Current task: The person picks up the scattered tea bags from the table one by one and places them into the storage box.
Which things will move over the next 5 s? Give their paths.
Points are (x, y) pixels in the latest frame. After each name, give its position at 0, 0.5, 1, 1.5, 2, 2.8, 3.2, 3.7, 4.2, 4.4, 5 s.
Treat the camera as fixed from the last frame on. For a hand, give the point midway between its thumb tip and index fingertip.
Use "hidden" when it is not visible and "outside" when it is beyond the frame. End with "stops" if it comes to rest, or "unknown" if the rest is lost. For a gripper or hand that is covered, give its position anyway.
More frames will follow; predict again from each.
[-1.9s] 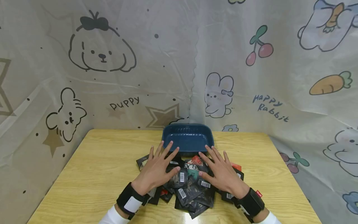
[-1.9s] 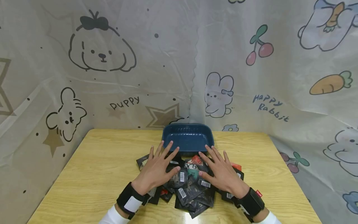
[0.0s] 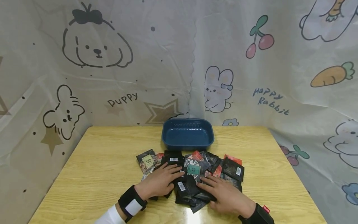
black tea bag with barcode: (204, 194) (196, 185) (211, 181) (201, 138) (197, 140) (197, 140) (197, 140) (197, 140) (197, 140) (197, 140) hidden
black tea bag with barcode: (180, 177) (179, 180) (180, 181) (177, 176) (171, 158) (183, 131) (183, 137) stops
black tea bag with barcode: (187, 187) (187, 187) (187, 187) (187, 187) (187, 187) (187, 187) (186, 193) (188, 191) (196, 164) (197, 156) (197, 137)
left hand: (176, 176) (175, 177) (175, 175) (172, 173) (169, 158) (179, 131) (179, 145) (169, 178) (168, 179) (167, 177) (167, 174)
right hand: (198, 190) (203, 183) (208, 176) (198, 138) (195, 151) (184, 191) (181, 194) (182, 189) (191, 166) (193, 156) (192, 136)

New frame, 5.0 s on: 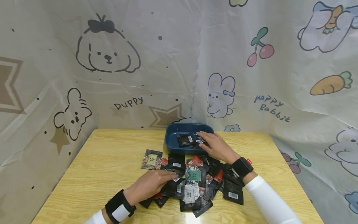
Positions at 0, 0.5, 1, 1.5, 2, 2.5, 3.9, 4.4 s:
black tea bag with barcode: (173, 179) (171, 161) (181, 130) (183, 137) (183, 137) (183, 137) (183, 137) hidden
tea bag with teal label: (195, 175) (195, 175) (195, 175) (195, 175) (195, 175) (194, 175) (195, 126) (196, 139)
dark tea bag with barcode: (175, 189) (175, 189) (175, 189) (175, 189) (175, 189) (177, 187) (180, 180) (182, 129)
left hand: (170, 176) (165, 158) (174, 130) (180, 137) (177, 182) (174, 189) (174, 177) (178, 129)
right hand: (194, 139) (197, 152) (189, 175) (187, 181) (186, 177) (187, 171) (189, 129) (200, 134)

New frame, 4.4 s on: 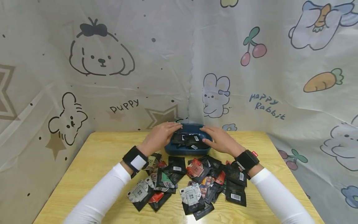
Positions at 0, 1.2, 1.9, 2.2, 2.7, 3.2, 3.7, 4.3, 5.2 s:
dark tea bag with barcode: (178, 129) (180, 138) (180, 138) (180, 138) (180, 138) (180, 138) hidden hidden hidden
tea bag with white label: (192, 198) (189, 198) (194, 146) (190, 131) (192, 129) (193, 136) stops
black tea bag with barcode: (177, 165) (177, 165) (177, 165) (179, 165) (179, 167) (179, 147) (181, 122) (180, 128) (179, 142)
tea bag with red label: (196, 169) (196, 169) (196, 169) (196, 169) (196, 169) (196, 169) (192, 171) (191, 171) (202, 140)
left hand: (174, 130) (179, 139) (173, 169) (176, 168) (175, 165) (174, 148) (175, 125) (179, 129) (183, 164)
right hand: (196, 135) (186, 196) (194, 148) (189, 132) (188, 128) (190, 139) (188, 172) (188, 169) (203, 139)

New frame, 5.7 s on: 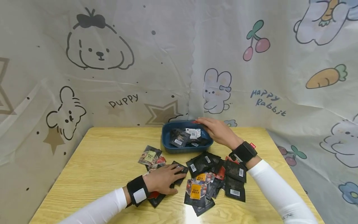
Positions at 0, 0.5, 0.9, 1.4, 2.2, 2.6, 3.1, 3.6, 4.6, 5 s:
tea bag with red label: (197, 122) (194, 122) (195, 137) (196, 138) (196, 138) (196, 138) (196, 138) (196, 138) hidden hidden
black tea bag with barcode: (180, 172) (181, 176) (185, 178) (184, 147) (185, 131) (180, 136) (180, 136) (180, 136) hidden hidden
black tea bag with barcode: (196, 166) (196, 166) (196, 166) (196, 166) (190, 165) (190, 168) (189, 163) (189, 134) (194, 141) (194, 141)
tea bag with green label: (165, 174) (165, 174) (165, 174) (165, 174) (165, 174) (165, 174) (165, 174) (169, 180) (174, 145) (183, 127)
left hand: (179, 179) (180, 179) (181, 177) (179, 148) (184, 129) (181, 142) (165, 176) (167, 180) (169, 148) (179, 129)
right hand: (195, 123) (189, 123) (190, 134) (196, 143) (187, 170) (187, 168) (187, 161) (190, 136) (188, 186) (186, 196)

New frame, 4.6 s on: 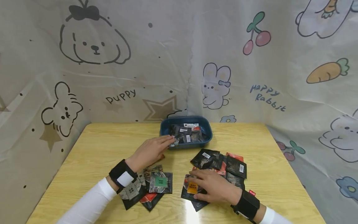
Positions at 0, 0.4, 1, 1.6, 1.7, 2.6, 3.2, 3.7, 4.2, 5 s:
tea bag with green label: (172, 142) (181, 124) (177, 139) stops
tea bag with orange label: (192, 188) (192, 189) (191, 184) (195, 159) (196, 150) (191, 133) stops
tea bag with green label: (161, 182) (161, 182) (161, 182) (161, 182) (165, 181) (167, 181) (167, 149) (179, 125) (181, 126) (177, 131)
black tea bag with barcode: (203, 159) (203, 159) (203, 159) (203, 159) (203, 159) (203, 159) (201, 159) (199, 159) (199, 161) (200, 143)
left hand: (168, 144) (178, 125) (178, 131) (166, 178) (166, 182) (165, 179) (163, 149) (177, 125) (184, 126) (167, 165)
right hand: (186, 182) (185, 192) (186, 187) (191, 159) (192, 150) (186, 128) (200, 154) (195, 160) (196, 159) (195, 142)

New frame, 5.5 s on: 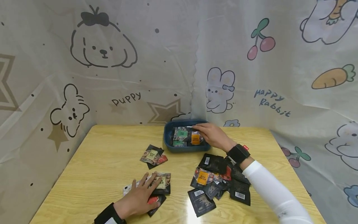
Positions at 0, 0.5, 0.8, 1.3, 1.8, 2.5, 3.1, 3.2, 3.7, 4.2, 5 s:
black tea bag with barcode: (192, 128) (191, 137) (193, 139) (193, 139) (193, 139) (193, 139) (193, 139) (193, 139) (193, 139) hidden hidden
tea bag with pale yellow label: (162, 183) (172, 176) (175, 174) (173, 160) (169, 156) (179, 132) (181, 135) (180, 137) (176, 139) stops
black tea bag with barcode: (211, 163) (211, 163) (211, 163) (211, 163) (196, 168) (198, 170) (203, 166) (202, 165) (209, 129) (193, 133) (193, 133)
left hand: (160, 187) (169, 177) (168, 173) (168, 160) (165, 156) (174, 133) (179, 134) (179, 135) (181, 164) (184, 169) (180, 157)
right hand: (191, 130) (188, 134) (202, 140) (207, 165) (193, 165) (196, 166) (200, 164) (201, 161) (205, 129) (193, 129) (198, 153)

